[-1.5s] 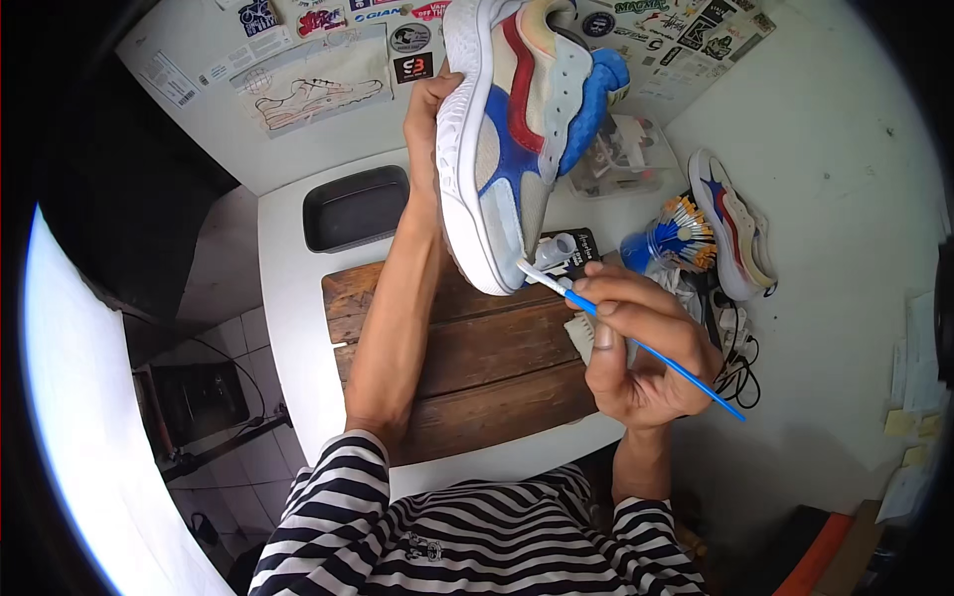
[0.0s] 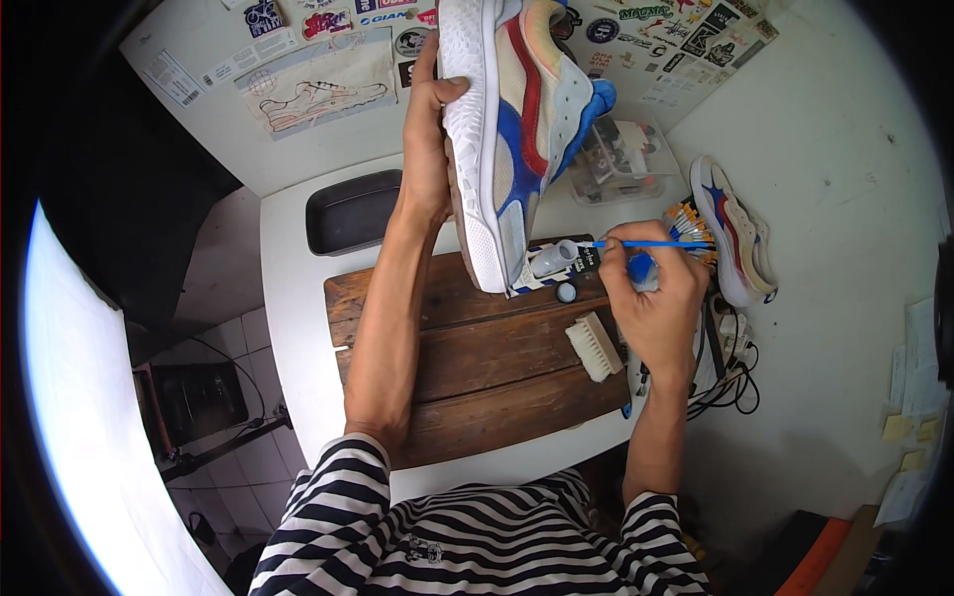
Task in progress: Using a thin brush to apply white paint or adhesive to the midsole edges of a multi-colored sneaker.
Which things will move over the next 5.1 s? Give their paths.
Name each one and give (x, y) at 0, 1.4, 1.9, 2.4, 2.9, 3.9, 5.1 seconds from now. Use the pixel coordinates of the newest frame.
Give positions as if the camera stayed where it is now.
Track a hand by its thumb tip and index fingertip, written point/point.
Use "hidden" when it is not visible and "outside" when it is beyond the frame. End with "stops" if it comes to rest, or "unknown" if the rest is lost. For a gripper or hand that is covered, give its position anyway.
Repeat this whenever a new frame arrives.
multi-colored sneaker: (514, 134) (523, 134) (534, 141) stops
thin blue paintbrush: (644, 244) (635, 264) (646, 308) (644, 318) (641, 301) (634, 309) (628, 327)
left hand: (456, 79)/(449, 36) (467, 81)/(452, 42) (480, 85)/(470, 45) stops
right hand: (615, 246)/(621, 241) (615, 267)/(619, 254) (604, 279)/(623, 266) (596, 284)/(617, 271) (601, 274)/(618, 260) (607, 277)/(618, 264) (602, 296)/(615, 281)

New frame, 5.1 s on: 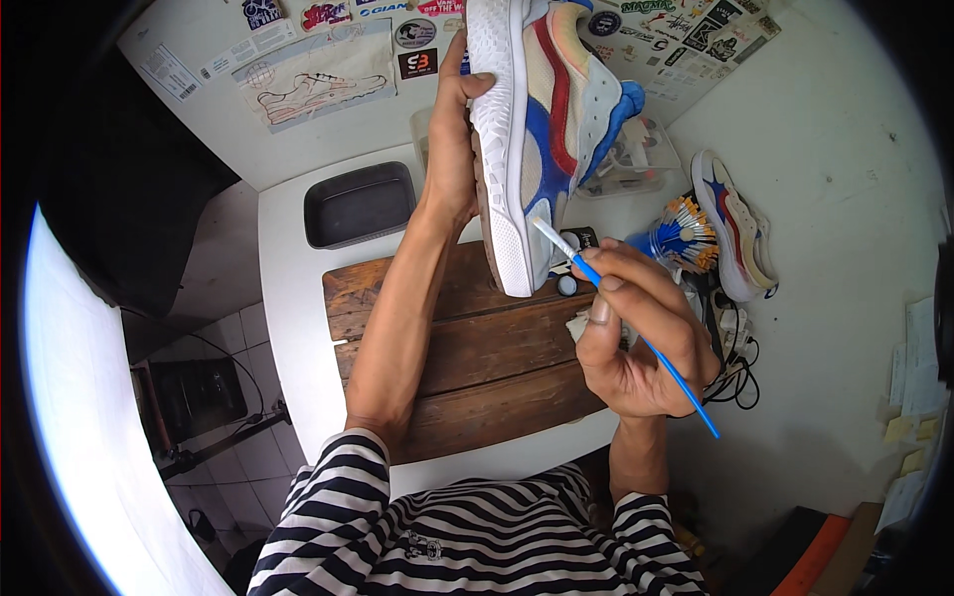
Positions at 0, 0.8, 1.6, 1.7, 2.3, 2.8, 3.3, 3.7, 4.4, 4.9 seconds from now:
multi-colored sneaker: (540, 137) (545, 141) (534, 137) (521, 129) (527, 130) (527, 129) (526, 129) (526, 129) (541, 139) (542, 139)
thin blue paintbrush: (630, 319) (630, 338) (667, 308) (685, 277) (621, 223) (643, 238) (634, 268) (675, 304) (648, 324) (633, 319)
left hand: (486, 77)/(476, 34) (486, 79)/(476, 37) (473, 77)/(478, 34) (464, 75)/(473, 29) (461, 69)/(459, 29) (464, 73)/(465, 35) (463, 73)/(462, 33) (464, 75)/(474, 33) (477, 80)/(490, 42) (481, 80)/(490, 42)
right hand: (605, 288)/(617, 272) (600, 305)/(612, 287) (632, 283)/(649, 272) (654, 262)/(667, 250) (598, 232)/(603, 228) (615, 242)/(621, 230) (614, 267)/(618, 251) (647, 290)/(664, 271) (611, 295)/(625, 286) (598, 287)/(614, 276)

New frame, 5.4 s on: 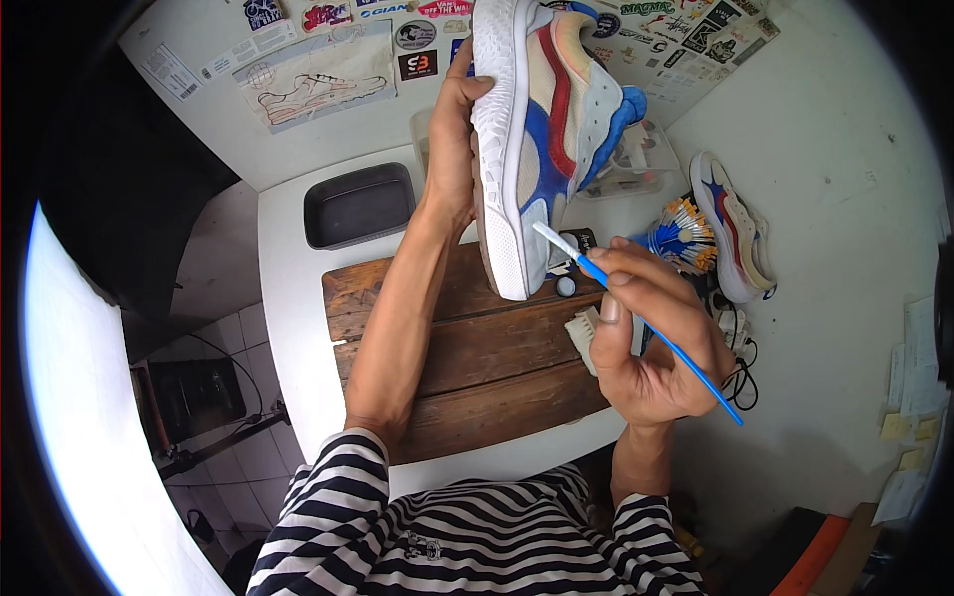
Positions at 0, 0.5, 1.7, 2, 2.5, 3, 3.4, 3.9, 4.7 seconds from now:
multi-colored sneaker: (544, 142) (541, 141) (537, 140) (541, 142) (540, 144) (538, 141) (497, 132) (469, 126) (505, 138)
thin blue paintbrush: (642, 319) (632, 343) (624, 351) (639, 327) (638, 320) (630, 328) (684, 260) (637, 223) (631, 219)
left hand: (483, 78)/(489, 38) (481, 78)/(490, 40) (476, 81)/(495, 47) (476, 83)/(499, 48) (477, 83)/(502, 48) (477, 82)/(500, 47) (440, 86)/(456, 81) (441, 94)/(454, 84) (452, 78)/(482, 78)
right hand: (608, 285)/(623, 274) (604, 316)/(616, 300) (600, 325)/(612, 307) (619, 299)/(629, 281) (605, 290)/(621, 277) (594, 298)/(614, 283) (658, 253)/(666, 244) (611, 223)/(623, 228) (608, 221)/(624, 229)

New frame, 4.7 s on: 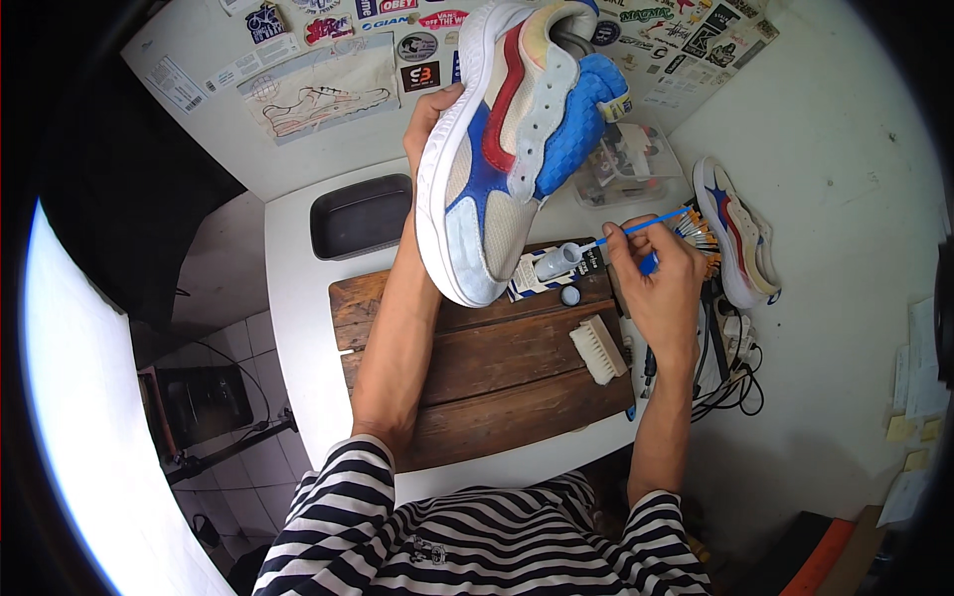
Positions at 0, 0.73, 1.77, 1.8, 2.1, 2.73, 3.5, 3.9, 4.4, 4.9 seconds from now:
multi-colored sneaker: (507, 149) (505, 147) (594, 202) (592, 201) (593, 206) (595, 208) (601, 211) stops
thin blue paintbrush: (634, 228) (640, 259) (697, 268) (697, 271) (691, 259) (698, 255) (683, 306) (679, 317) (678, 305) (685, 276)
left hand: (453, 90)/(483, 89) (454, 88)/(493, 87) (579, 122)/(615, 129) (583, 121)/(619, 133) (585, 121)/(619, 146) (589, 122)/(614, 143) (591, 124)/(615, 151) (592, 120)/(616, 147) (594, 123)/(620, 144) (595, 133)/(622, 157)
right hand: (611, 230)/(627, 238) (616, 260)/(626, 253) (641, 279)/(639, 273) (639, 282)/(637, 275) (629, 283)/(625, 270) (628, 280)/(630, 269) (606, 316)/(604, 307) (602, 324)/(600, 316) (606, 320)/(601, 313) (612, 293)/(613, 282)

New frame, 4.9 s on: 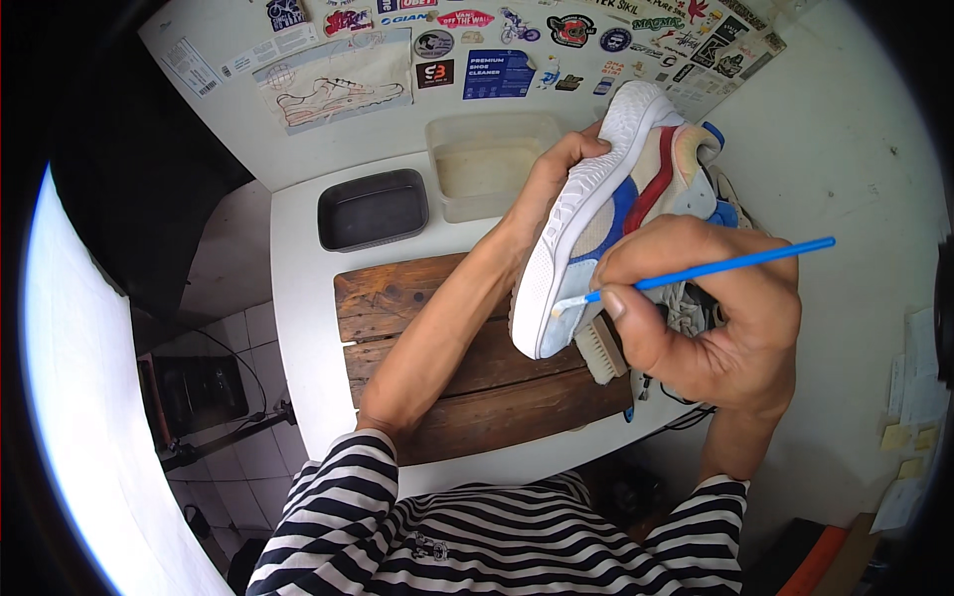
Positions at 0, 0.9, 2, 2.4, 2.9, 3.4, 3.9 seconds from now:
thin blue paintbrush: (693, 273) (697, 292) (722, 302) (731, 267) (726, 235) (722, 247) (735, 239)
right hand: (623, 287)/(626, 276) (631, 303)/(631, 293) (659, 291)/(666, 279) (673, 275)/(680, 266) (675, 242)/(679, 235) (679, 250)/(680, 243) (690, 239)/(691, 233)

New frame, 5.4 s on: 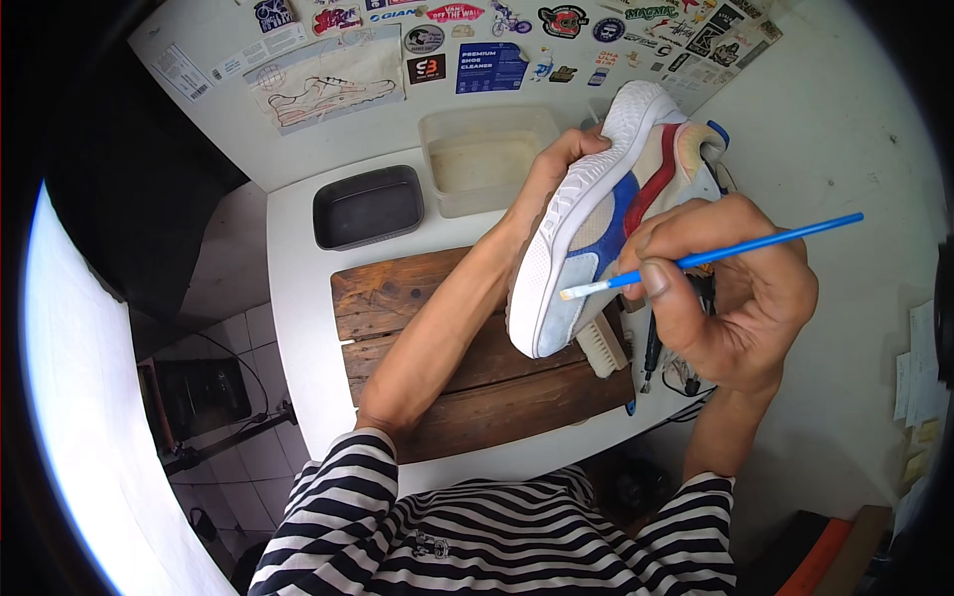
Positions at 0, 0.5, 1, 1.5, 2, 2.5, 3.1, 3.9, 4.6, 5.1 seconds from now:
multi-colored sneaker: (610, 213) (610, 216) (613, 215) (616, 213) (610, 209) (577, 184) (586, 189) (584, 188) (579, 183) (516, 150)
thin blue paintbrush: (711, 255) (718, 224) (737, 228) (695, 298) (717, 242) (766, 297) (746, 350) (678, 417) (722, 402) (703, 303)
left hand: (604, 143)/(643, 155) (605, 142)/(648, 155) (610, 133)/(647, 156) (607, 133)/(636, 153) (596, 136)/(635, 155) (619, 166)/(642, 128) (581, 157)/(576, 118) (603, 164)/(618, 134) (572, 131)/(625, 126) (454, 119)/(481, 104)
right hand: (659, 254)/(660, 247) (677, 224)/(678, 214) (696, 224)/(703, 211) (643, 296)/(645, 283) (675, 237)/(674, 233) (750, 287)/(759, 271) (711, 345)/(727, 333) (631, 396)/(656, 383) (689, 385)/(700, 373) (698, 306)/(697, 291)

